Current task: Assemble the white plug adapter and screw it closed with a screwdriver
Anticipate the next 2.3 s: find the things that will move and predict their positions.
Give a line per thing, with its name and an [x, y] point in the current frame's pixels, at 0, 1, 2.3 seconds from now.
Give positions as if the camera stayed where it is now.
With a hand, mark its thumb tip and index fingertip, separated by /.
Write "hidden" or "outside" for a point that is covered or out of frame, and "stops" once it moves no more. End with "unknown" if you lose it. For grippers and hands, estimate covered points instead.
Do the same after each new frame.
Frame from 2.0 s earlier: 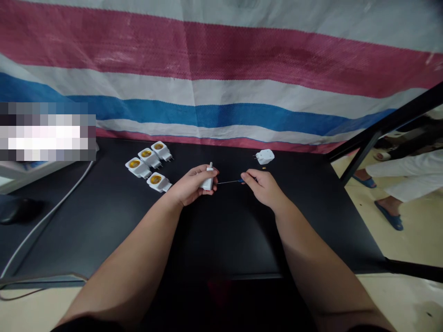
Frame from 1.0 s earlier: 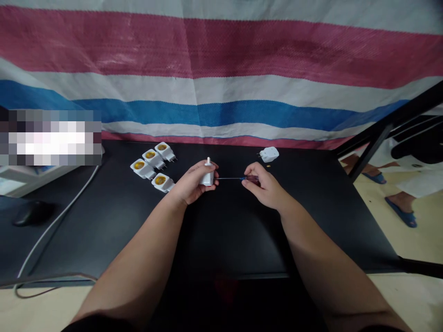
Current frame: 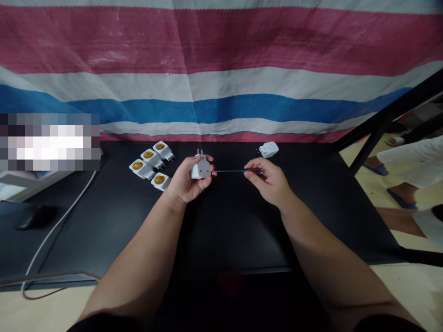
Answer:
left hand: [202, 156]/[209, 159] [216, 165]/[215, 166] [214, 165]/[214, 167]
right hand: [244, 172]/[243, 170] [241, 173]/[243, 178] [237, 177]/[242, 180]

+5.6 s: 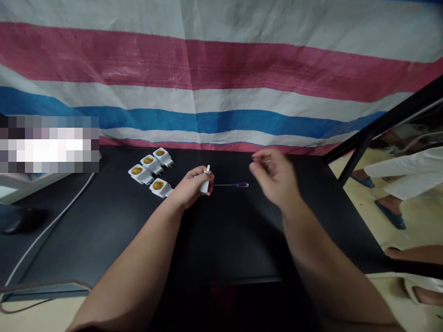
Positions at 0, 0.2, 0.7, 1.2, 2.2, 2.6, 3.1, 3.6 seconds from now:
left hand: [215, 177]/[211, 178] [213, 175]/[209, 175] [206, 169]/[209, 170] [210, 171]/[210, 172] [217, 175]/[211, 177] [214, 173]/[206, 174] [215, 172]/[204, 174] [210, 164]/[204, 172]

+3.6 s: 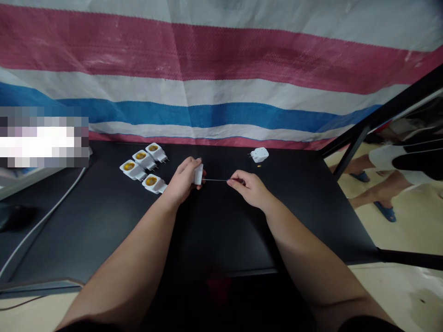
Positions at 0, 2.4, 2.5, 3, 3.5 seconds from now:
white plug adapter: [198, 173] [164, 171] stops
small screwdriver with red and blue handle: [224, 180] [226, 189] [226, 189] hidden hidden
white plug adapter: [260, 154] [240, 166] [231, 174] [219, 182] [215, 182]
left hand: [203, 158]/[198, 167] [209, 177]/[203, 154] [222, 186]/[219, 162] [218, 193]/[222, 172] [215, 191]/[215, 172]
right hand: [227, 182]/[231, 187] [238, 168]/[242, 156] [228, 175]/[233, 163] [222, 192]/[222, 176] [227, 186]/[226, 170]

